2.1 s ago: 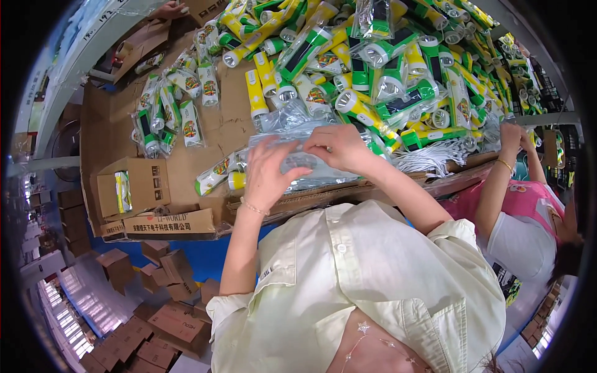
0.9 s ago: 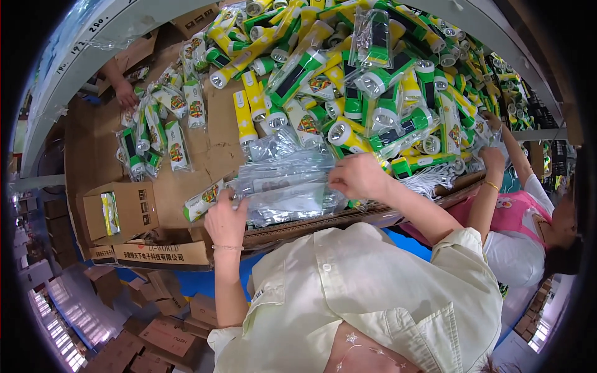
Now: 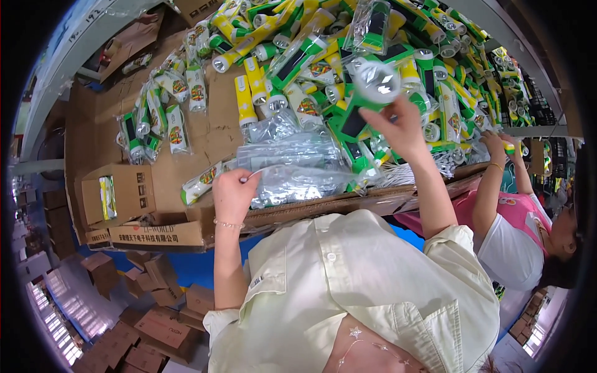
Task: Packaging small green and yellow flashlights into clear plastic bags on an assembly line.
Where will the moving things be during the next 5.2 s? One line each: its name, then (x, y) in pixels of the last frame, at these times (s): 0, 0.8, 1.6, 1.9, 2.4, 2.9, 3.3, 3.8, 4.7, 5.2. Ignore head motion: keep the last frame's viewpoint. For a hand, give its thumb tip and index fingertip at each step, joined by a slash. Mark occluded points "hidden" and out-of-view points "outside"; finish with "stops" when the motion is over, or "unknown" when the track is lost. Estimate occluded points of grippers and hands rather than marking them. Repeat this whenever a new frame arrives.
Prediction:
clear plastic bag: (298, 179) (296, 186) (297, 177) (299, 177) (304, 177) (292, 176) (287, 171) (293, 168) (303, 174) (301, 178)
green and yellow flashlight: (364, 104) (285, 172) (304, 178) (305, 176) (307, 175) (297, 172) hidden hidden (307, 176) (305, 184)
white USB cable: hidden hidden hidden hidden (368, 146) (262, 196) (254, 204) (250, 211) (303, 170) (295, 172)
left hand: (258, 173)/(252, 180) (263, 171)/(267, 167) (261, 170)/(262, 171) (264, 166)/(263, 168) (268, 163)/(266, 169) (275, 162)/(275, 155) (286, 169)/(284, 160) (287, 167)/(287, 162) (278, 163)/(275, 166) (278, 180)/(279, 178)
right hand: (360, 117)/(365, 100) (299, 183)/(286, 160) (402, 168)/(404, 166) (409, 169)/(410, 167) (390, 133)/(383, 126) (293, 187)/(292, 168) (262, 208)/(261, 196) (272, 200)/(272, 198) (339, 165)/(337, 160) (326, 168)/(325, 166)

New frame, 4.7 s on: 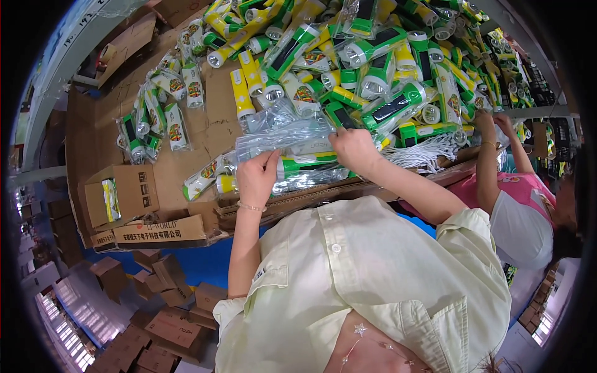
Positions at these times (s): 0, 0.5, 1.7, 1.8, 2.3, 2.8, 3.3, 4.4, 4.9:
clear plastic bag: (304, 162) (302, 167) (134, 138) (132, 144) hidden hidden hidden hidden hidden
green and yellow flashlight: (308, 164) (307, 172) (136, 138) (133, 144) hidden hidden hidden hidden hidden
bunch of bagged flashlights: (378, 65) (378, 65) (378, 65) (378, 65) (390, 59) (370, 45) (382, 41) (130, 92) (155, 68)
bagged green flashlight: (291, 50) (291, 50) (291, 50) (291, 50) (291, 50) (291, 50) (291, 50) (291, 50) (274, 43)
left hand: (277, 152)/(274, 155) (278, 169)/(279, 167) (109, 135)/(108, 139) (109, 119)/(105, 122) (369, 35)/(350, 5) (345, 58)/(336, 47) (369, 92)/(361, 63) (174, 89)/(161, 85) (282, 76)/(274, 63)
right hand: (339, 151)/(336, 146) (326, 155)/(325, 153) (390, 130)/(393, 96) (399, 125)/(418, 96) (387, 81)/(420, 69) (371, 72)/(401, 62) (365, 83)/(394, 65) (185, 121)/(179, 91) (377, 125)/(385, 99)

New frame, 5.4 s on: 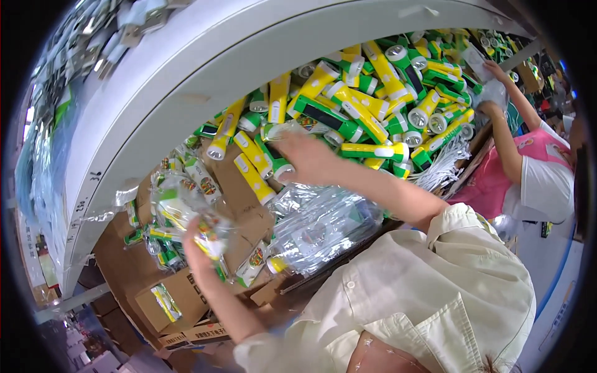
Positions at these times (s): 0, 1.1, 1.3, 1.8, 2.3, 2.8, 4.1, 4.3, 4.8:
clear plastic bag: hidden hidden hidden hidden hidden hidden (324, 229) (333, 232) (348, 243)
pair of bagged flashlights: (294, 140) (270, 181) (195, 222) (170, 217) hidden hidden hidden hidden hidden
bagged green flashlight: (370, 184) (370, 184) (370, 184) (368, 181) (221, 215) hidden hidden hidden hidden
left hand: (191, 222)/(197, 214) (273, 182)/(279, 171) (187, 214)/(191, 207) (171, 216)/(158, 214) (225, 208)/(211, 201) (233, 220)/(223, 207) (318, 247)/(304, 226) (307, 239)/(311, 221) (344, 232)/(338, 227)
right hand: (284, 187)/(273, 145) (292, 219)/(283, 168) (296, 259)/(276, 227) (377, 191)/(375, 162) (324, 241)/(310, 218) (337, 222)/(328, 207) (351, 220)/(350, 216) (358, 217)/(357, 214) (357, 229)/(353, 229)

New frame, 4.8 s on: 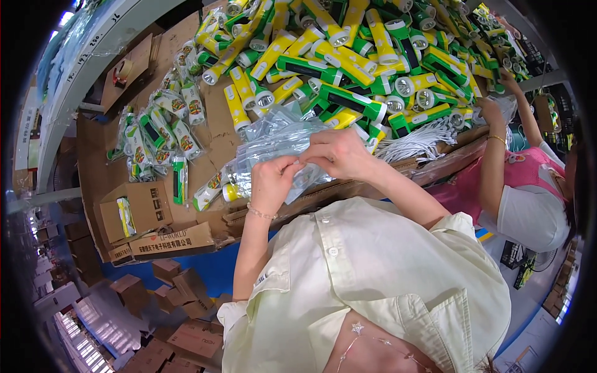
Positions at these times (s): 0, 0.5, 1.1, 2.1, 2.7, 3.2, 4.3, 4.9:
clear plastic bag: (300, 175) (300, 164) (286, 154) (290, 146) (302, 160) (298, 161) (303, 160) (264, 156)
green and yellow flashlight: (347, 63) (347, 63) (336, 60) (291, 157) (306, 159) (302, 158) (304, 159) (269, 154)
white USB cable: hidden hidden hidden hidden hidden (322, 156) (281, 160) hidden
left hand: (300, 164)/(295, 159) (287, 160)/(281, 154) (246, 162)/(240, 163) (267, 155)/(261, 153) (266, 158)/(260, 158) (269, 151)/(264, 158) (272, 170)/(272, 163) (223, 162)/(221, 162)
right hand: (312, 162)/(308, 160) (328, 162)/(320, 160) (332, 89)/(339, 75) (316, 157)/(306, 142) (404, 143)/(405, 142) (296, 136)/(292, 134) (302, 151)/(307, 148) (290, 132)/(290, 126)

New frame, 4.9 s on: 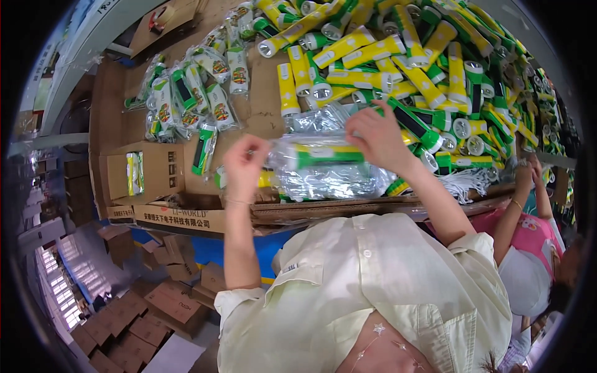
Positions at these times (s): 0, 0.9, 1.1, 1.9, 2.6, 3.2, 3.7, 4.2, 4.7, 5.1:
clear plastic bag: hidden (323, 158) (322, 159) (356, 176) (350, 187) (342, 159) (333, 157) (342, 143) (346, 146) (339, 161)
green and yellow flashlight: (456, 73) (456, 73) (456, 73) (456, 73) (456, 73) (456, 73) (456, 73) (409, 49) (359, 177) (338, 171)
left hand: (267, 147)/(265, 147) (311, 155)/(312, 140) (317, 160)/(315, 146) (350, 173)/(342, 137) (321, 175)/(316, 171) (328, 164)/(326, 159) (283, 161)/(283, 156) (302, 149)/(292, 160) (319, 157)/(319, 146) (316, 167)/(317, 155)
right hand: (348, 138)/(351, 133) (330, 155)/(331, 147) (331, 155)/(332, 149) (368, 166)/(369, 161) (375, 182)/(369, 179) (368, 173)/(357, 163) (402, 161)/(393, 151) (417, 57)/(405, 40) (363, 183)/(350, 159) (356, 176)/(349, 159)

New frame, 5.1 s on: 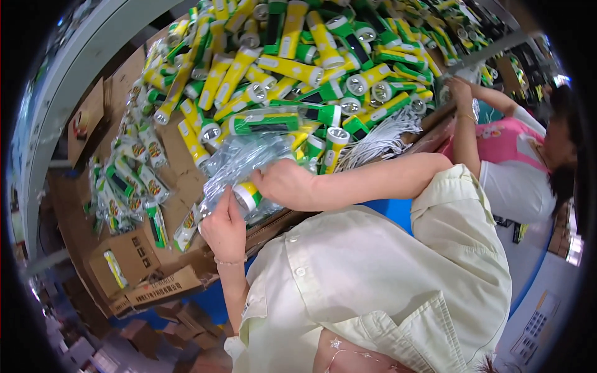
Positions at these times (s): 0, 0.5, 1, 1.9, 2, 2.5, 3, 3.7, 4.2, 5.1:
clear plastic bag: (252, 182) (266, 184) (274, 182) (265, 177) (266, 178) (255, 185) (182, 173) (105, 172) stops
green and yellow flashlight: (254, 191) (268, 183) (276, 180) (267, 178) (270, 178) (271, 174) (179, 174) (105, 172) stops
white USB cable: hidden hidden (368, 146) (275, 167) (276, 168) hidden hidden hidden hidden hidden
left hand: (230, 199)/(227, 188) (236, 192)/(234, 194) (233, 190)/(232, 201) (241, 175)/(238, 177) (243, 174)/(238, 177) (237, 190)/(239, 188) (131, 192)/(132, 192) (159, 179)/(156, 172) (248, 190)/(240, 185) (250, 196)/(247, 192)
right hand: (275, 187)/(261, 175) (305, 178)/(302, 175) (377, 138)/(378, 137) (295, 162)/(293, 160) (298, 164)/(297, 162) (240, 190)/(238, 182) (257, 147)/(253, 140) (254, 174)/(250, 167) (254, 183)/(252, 180) (281, 186)/(268, 188)

